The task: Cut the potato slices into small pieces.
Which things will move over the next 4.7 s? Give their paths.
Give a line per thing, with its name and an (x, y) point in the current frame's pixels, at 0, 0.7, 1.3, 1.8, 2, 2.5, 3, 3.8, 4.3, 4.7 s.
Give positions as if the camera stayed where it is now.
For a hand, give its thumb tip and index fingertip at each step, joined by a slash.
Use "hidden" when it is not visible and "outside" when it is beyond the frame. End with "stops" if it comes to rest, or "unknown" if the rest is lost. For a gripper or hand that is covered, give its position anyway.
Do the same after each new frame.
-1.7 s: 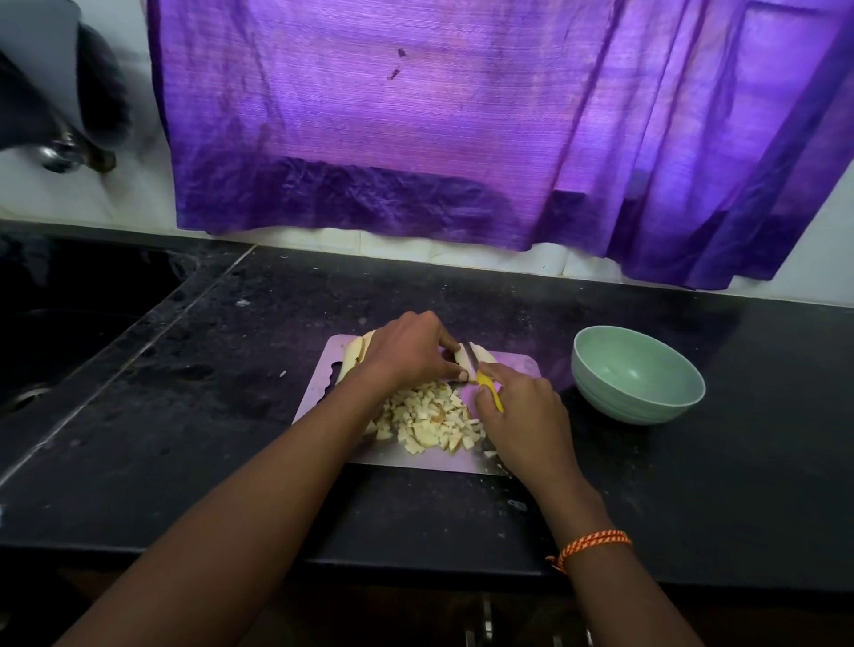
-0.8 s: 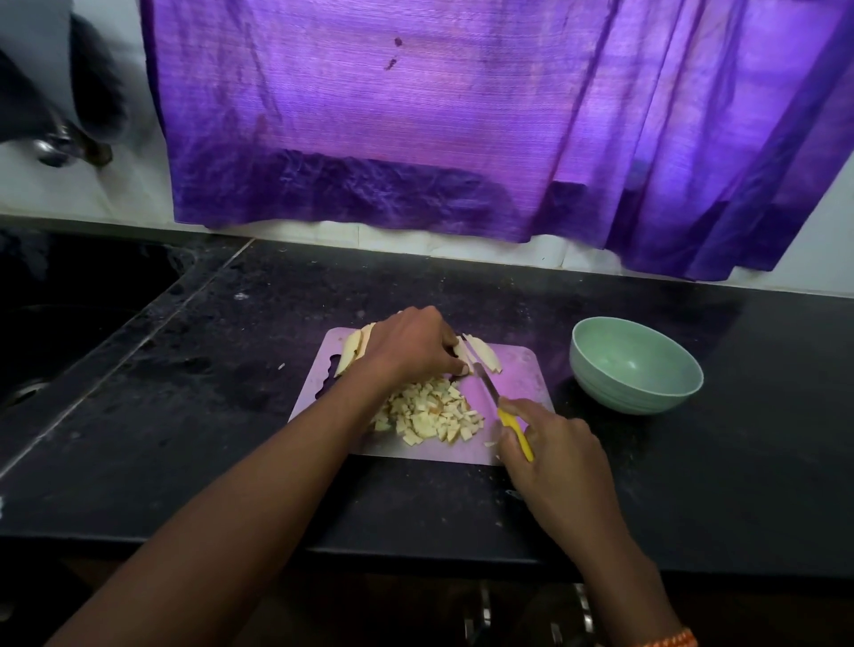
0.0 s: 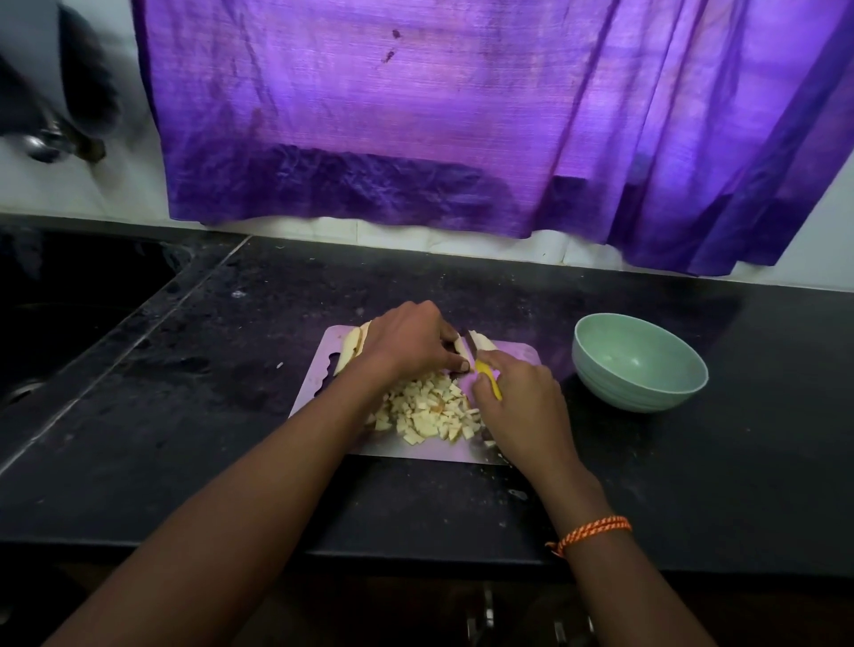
yellow-handled knife: (480, 367) (485, 389) (512, 411) (482, 367) (482, 367) (481, 367) (480, 371) (494, 388) (525, 414) (524, 370)
left hand: (466, 360)/(449, 349) (462, 355)/(450, 341) (465, 355)/(451, 342) (463, 352)/(454, 342) (453, 340)/(451, 337) (452, 341)/(452, 337) (453, 340)/(454, 334) (464, 339)/(464, 336) (460, 343)/(460, 344) (465, 343)/(461, 343)
right hand: (481, 372)/(477, 353) (483, 393)/(481, 370) (512, 422)/(510, 391) (487, 376)/(483, 352) (489, 378)/(484, 348) (489, 378)/(484, 349) (481, 378)/(480, 353) (496, 394)/(491, 366) (528, 429)/(524, 397) (529, 377)/(524, 360)

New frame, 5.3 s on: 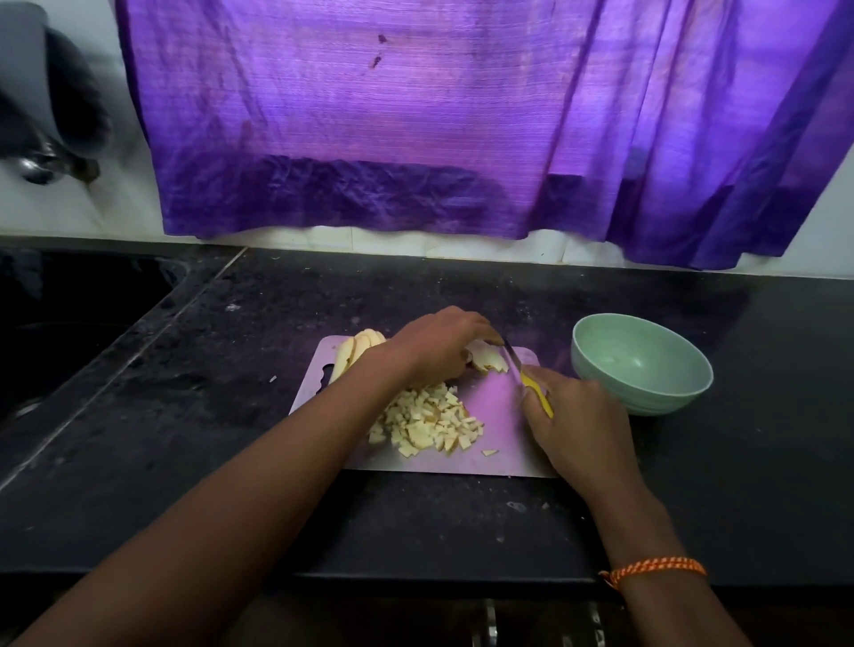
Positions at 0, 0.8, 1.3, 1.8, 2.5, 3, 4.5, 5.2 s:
yellow-handled knife: (523, 378) (522, 384) (521, 385) (517, 387) (525, 376) (511, 387) (498, 384) (524, 417)
left hand: (461, 352)/(499, 337) (493, 358)/(476, 340) (425, 345)/(449, 346) (443, 350)/(460, 340) (484, 358)/(473, 335) (487, 356)/(473, 337) (484, 360)/(464, 343) (484, 353)/(470, 337)
right hand: (528, 385)/(522, 368) (525, 395)/(516, 365) (524, 396)/(516, 368) (520, 395)/(512, 368) (525, 390)/(521, 347) (511, 396)/(506, 368) (500, 386)/(493, 360) (520, 431)/(517, 391)

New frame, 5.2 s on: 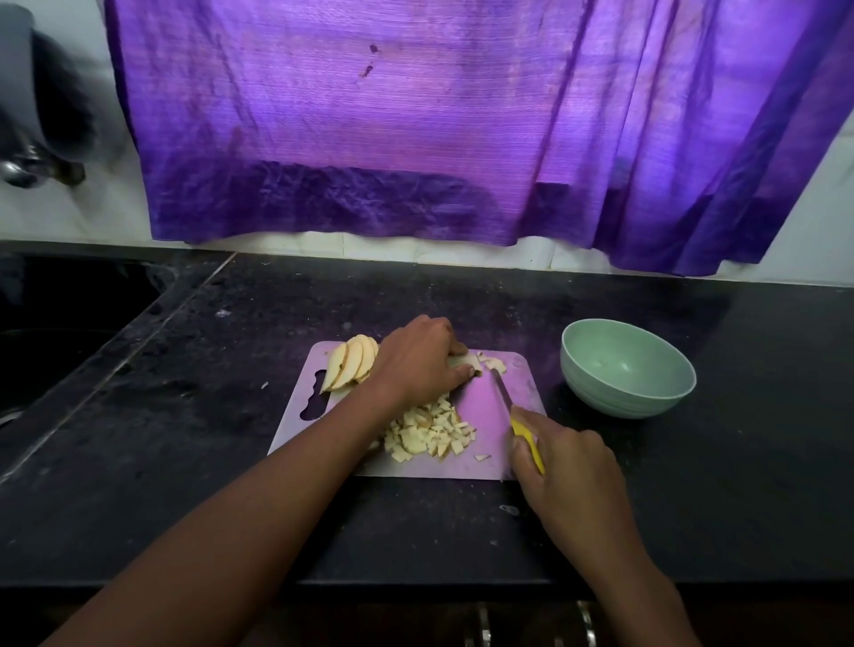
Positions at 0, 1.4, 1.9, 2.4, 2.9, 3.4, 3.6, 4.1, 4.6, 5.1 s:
yellow-handled knife: (515, 422) (508, 419) (489, 383) (485, 389) (498, 410) (498, 393) (482, 386) (480, 394) (497, 409) (475, 388)
left hand: (476, 358)/(461, 342) (469, 355)/(451, 343) (469, 354)/(454, 342) (469, 360)/(454, 352) (473, 358)/(456, 343) (463, 349)/(454, 339) (456, 350)/(452, 344) (467, 361)/(453, 351) (466, 354)/(451, 345) (447, 347)/(444, 345)
right hand: (512, 435)/(508, 395) (504, 431)/(504, 393) (492, 398)/(487, 366) (491, 401)/(482, 372) (495, 420)/(492, 387) (502, 408)/(499, 372) (485, 398)/(481, 362) (481, 402)/(477, 372) (499, 424)/(495, 392) (474, 396)/(474, 363)

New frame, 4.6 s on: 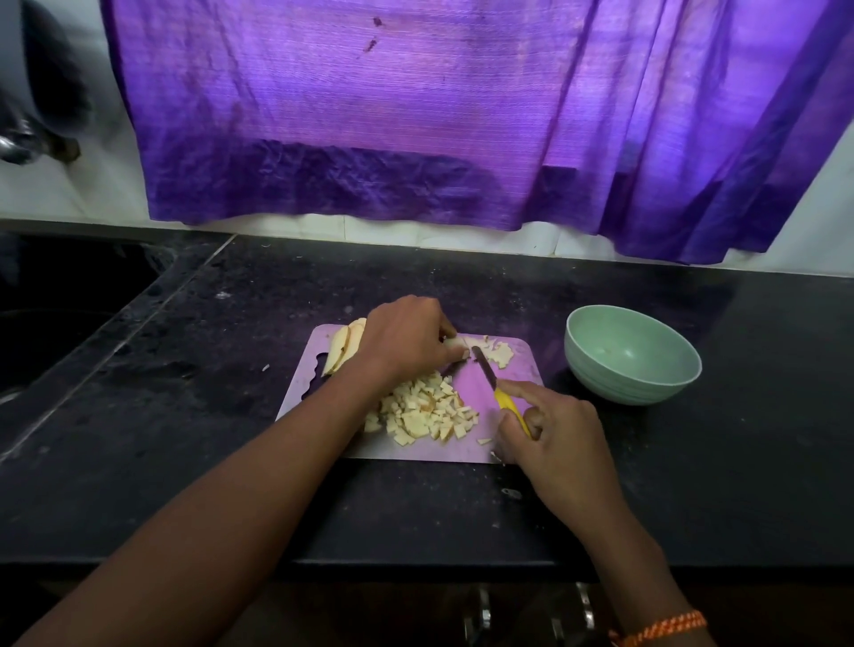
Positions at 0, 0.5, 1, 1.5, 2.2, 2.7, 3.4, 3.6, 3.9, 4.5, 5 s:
yellow-handled knife: (500, 394) (478, 373) (481, 382) (501, 386) (474, 373) (500, 400) (504, 379) (507, 374) (528, 361) (514, 373) (528, 362)
potato slice: (484, 350) (480, 348) (485, 351) (480, 349) (482, 348) (483, 349) (466, 364) stops
left hand: (469, 339)/(453, 330) (449, 332)/(446, 330) (464, 341)/(445, 331) (465, 342)/(447, 331) (458, 343)/(444, 337) (464, 344)/(446, 338) (437, 335)/(462, 325) (433, 332)/(460, 329) (428, 331)/(459, 348) (471, 339)/(488, 324) (458, 330)/(472, 328)
right hand: (502, 409)/(498, 377) (477, 380)/(477, 347) (480, 389)/(475, 357) (505, 402)/(499, 367) (472, 379)/(468, 352) (509, 418)/(498, 383) (518, 391)/(504, 367) (524, 384)/(512, 367) (544, 379)/(530, 357) (522, 386)/(517, 370) (545, 378)/(529, 353)

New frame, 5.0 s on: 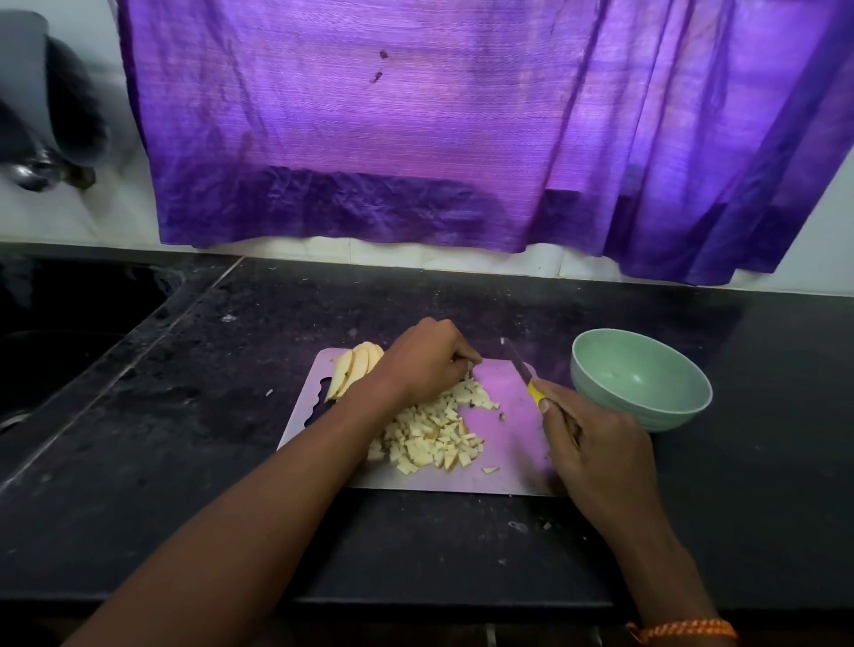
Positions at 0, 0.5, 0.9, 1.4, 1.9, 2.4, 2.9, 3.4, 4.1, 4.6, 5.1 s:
yellow-handled knife: (534, 388) (502, 407) (532, 396) (526, 400) (522, 400) (525, 397) (517, 403) (471, 413) (493, 401) (495, 405) (489, 410)
left hand: (463, 354)/(477, 351) (447, 358)/(477, 350) (455, 361)/(481, 354) (453, 363)/(478, 349) (451, 355)/(474, 360) (454, 347)/(483, 345) (448, 358)/(475, 373) (428, 349)/(455, 368) (467, 388)/(475, 376) (420, 347)/(426, 350) (441, 374)/(450, 369)
right hand: (551, 405)/(535, 379) (522, 419)/(507, 394) (551, 409)/(535, 387) (544, 410)/(529, 390) (538, 412)/(527, 389) (544, 410)/(530, 388) (530, 416)/(521, 393) (491, 430)/(471, 401) (512, 414)/(498, 388) (512, 415)/(498, 391) (509, 418)/(495, 394)

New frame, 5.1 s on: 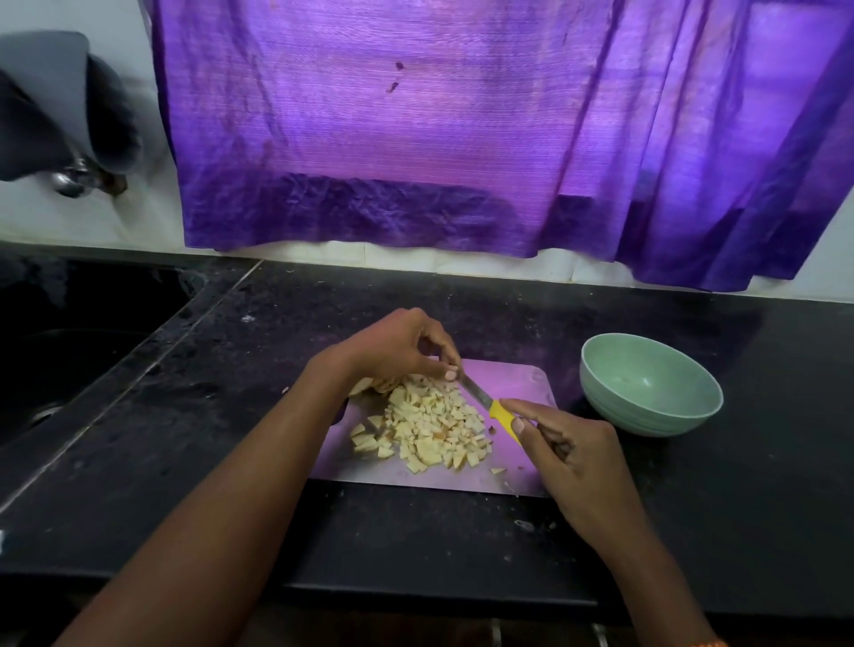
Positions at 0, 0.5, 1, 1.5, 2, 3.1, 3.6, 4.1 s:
yellow-handled knife: (496, 410) (497, 406) (503, 406) (503, 407) (520, 398) (515, 408) (507, 403) (507, 401)
potato slice: (351, 373) (351, 373) (351, 373) (350, 376) (419, 338) (487, 389) stops
left hand: (451, 375)/(459, 370) (452, 365)/(456, 364) (428, 354)/(435, 350) (365, 359)/(378, 340) (407, 322)/(433, 309) (484, 375)/(480, 360) stops
right hand: (516, 418)/(503, 395) (518, 419)/(504, 396) (523, 418)/(508, 394) (524, 418)/(506, 395) (541, 409)/(528, 389) (516, 425)/(515, 397) (509, 410)/(503, 389) (512, 410)/(502, 382)

